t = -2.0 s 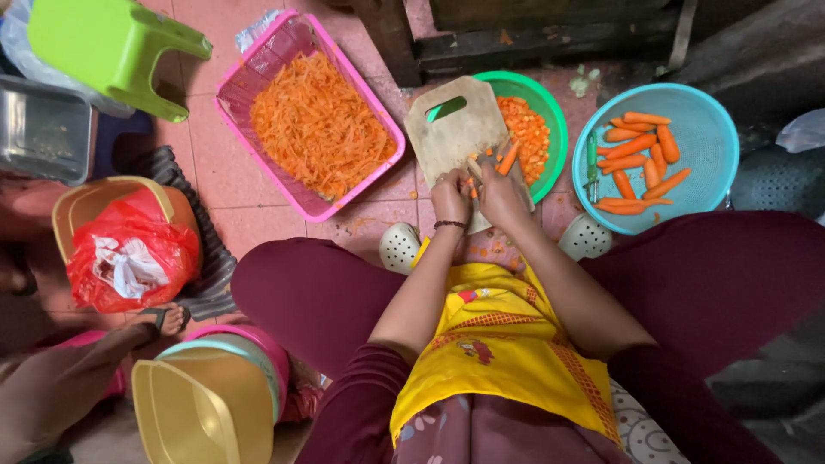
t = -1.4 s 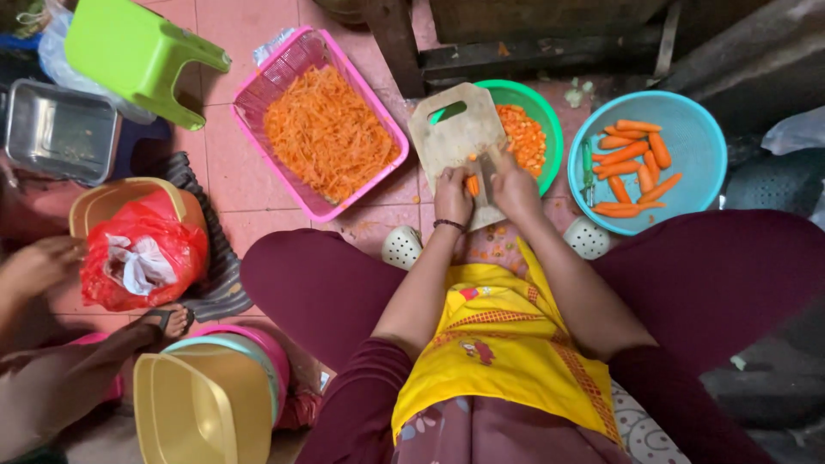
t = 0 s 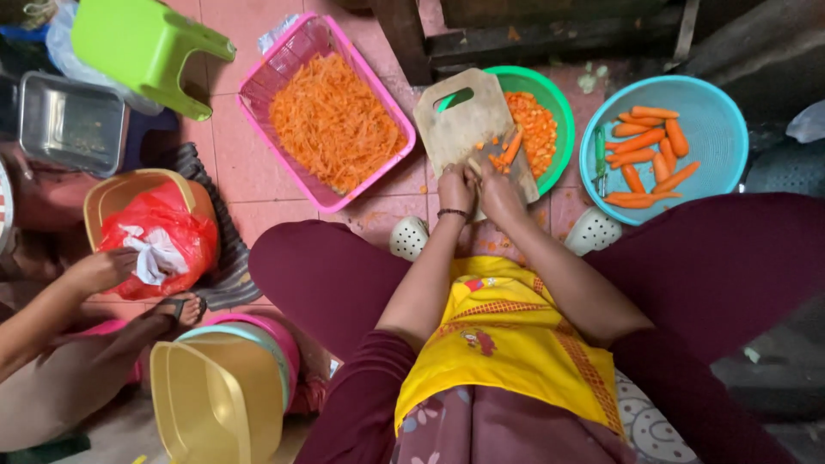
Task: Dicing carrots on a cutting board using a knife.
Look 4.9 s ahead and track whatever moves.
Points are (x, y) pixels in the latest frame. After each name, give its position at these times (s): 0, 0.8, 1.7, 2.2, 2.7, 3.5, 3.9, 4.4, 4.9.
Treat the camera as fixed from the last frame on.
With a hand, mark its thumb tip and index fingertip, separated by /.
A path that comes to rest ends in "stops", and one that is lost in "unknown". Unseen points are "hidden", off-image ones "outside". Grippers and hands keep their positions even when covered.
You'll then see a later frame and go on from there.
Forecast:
wooden-handled knife: (477, 169) (541, 138) (489, 157) (481, 157) (484, 162) (494, 157) (487, 154) (484, 161) (483, 161)
carrot piece: (469, 178) (511, 143) (482, 182) (482, 185) (480, 186) (479, 180) stops
left hand: (471, 180)/(469, 179) (508, 156)/(505, 143) (481, 177)/(476, 169) (479, 178)/(474, 173) (476, 179)/(472, 173) (476, 190)/(473, 179) stops
right hand: (481, 185)/(485, 174) (544, 145)/(553, 132) (496, 179)/(498, 153) (492, 176)/(491, 168) (491, 183)/(494, 175) (503, 176)/(502, 151) (499, 176)/(499, 157) (491, 181)/(493, 173) (489, 182)/(494, 169)

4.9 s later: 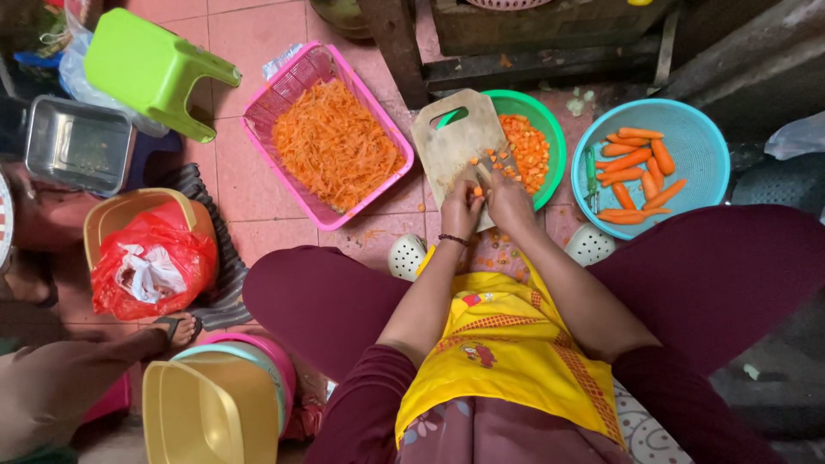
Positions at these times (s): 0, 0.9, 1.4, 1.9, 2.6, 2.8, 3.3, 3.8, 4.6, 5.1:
wooden-handled knife: (485, 173) (487, 174) (486, 175) (481, 177) (486, 177) (493, 179) (507, 179) (501, 177) stops
carrot piece: (477, 192) (478, 187) (478, 193) (476, 194) (478, 192) (479, 188) (485, 185) (483, 185) (479, 174) (480, 185)
left hand: (482, 201)/(475, 189) (480, 194)/(474, 178) (482, 201)/(477, 192) (479, 200)/(474, 194) (479, 198)/(477, 190) (479, 195)/(478, 184) (486, 196)/(478, 181) (485, 194)/(473, 183) (475, 185)/(472, 174) (474, 196)/(472, 183)
right hand: (491, 194)/(496, 181) (494, 195)/(499, 178) (491, 193)/(495, 188) (490, 197)/(493, 185) (489, 198)/(493, 186) (497, 195)/(506, 178) (514, 194)/(520, 185) (511, 194)/(514, 183) (510, 193)/(515, 184) (506, 190)/(509, 180)

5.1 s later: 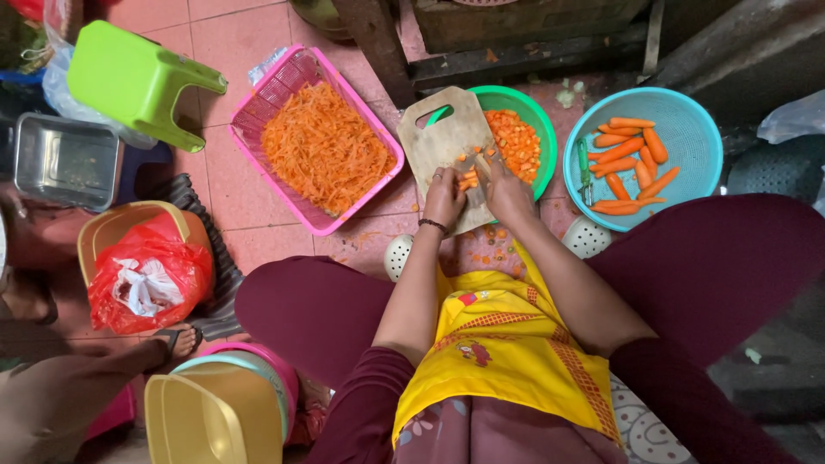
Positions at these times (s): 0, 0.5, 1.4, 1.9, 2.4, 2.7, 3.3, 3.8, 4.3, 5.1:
wooden-handled knife: (482, 169) (479, 168) (474, 168) (473, 168) (475, 170) (472, 171) (471, 177) (470, 170) (465, 175) (461, 177)
left hand: (461, 193)/(459, 180) (465, 193)/(459, 182) (467, 194)/(459, 187) (465, 192)/(456, 184) (463, 194)/(454, 188) (460, 199)/(455, 194) stops
right hand: (493, 186)/(495, 176) (491, 186)/(492, 178) (492, 183)/(485, 166) (485, 188)/(483, 177) (492, 187)/(487, 175) (492, 185)/(483, 175) (492, 183)/(481, 178) (490, 176)/(481, 170) (482, 190)/(478, 183) (475, 194)/(475, 185)

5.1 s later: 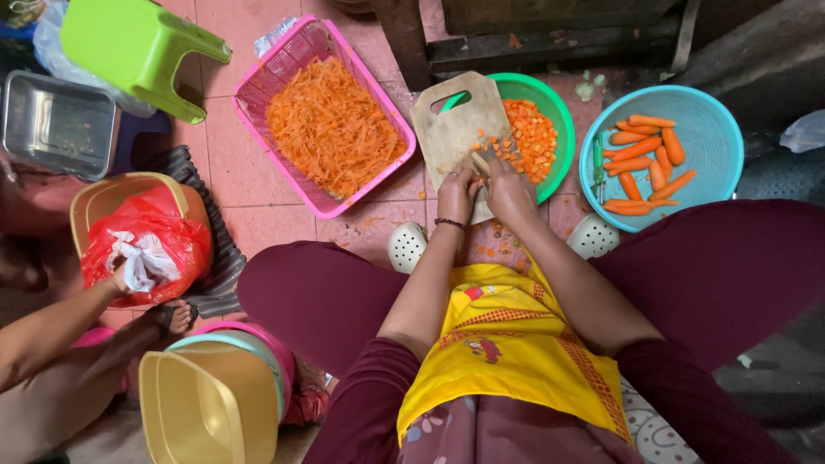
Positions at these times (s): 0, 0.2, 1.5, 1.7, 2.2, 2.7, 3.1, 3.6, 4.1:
wooden cutting board: (468, 146) (468, 146) (470, 151) (469, 160) (472, 162) (468, 163) (474, 156) (497, 152) (495, 152)
wooden-handled knife: (478, 164) (477, 164) (512, 147) (499, 143) (511, 145) (535, 125) (600, 86) (636, 156) (623, 108)
whole peeled carrot: (629, 186) (629, 186) (629, 186) (629, 186) (629, 186) (629, 186) (629, 186) (638, 146) (651, 92)
left hand: (482, 184)/(476, 183) (483, 186)/(476, 183) (450, 185)/(428, 169) (452, 192)/(431, 179) (451, 190)/(432, 183) (444, 192)/(426, 182) (448, 187)/(430, 176) (478, 171)/(453, 160) (467, 156)/(450, 134)
right hand: (492, 183)/(493, 173) (489, 186)/(489, 173) (520, 156)/(526, 144) (511, 147)/(515, 139) (521, 157)/(525, 146) (546, 136)/(547, 131) (593, 96)/(636, 78) (630, 157)/(645, 156) (614, 110)/(632, 112)

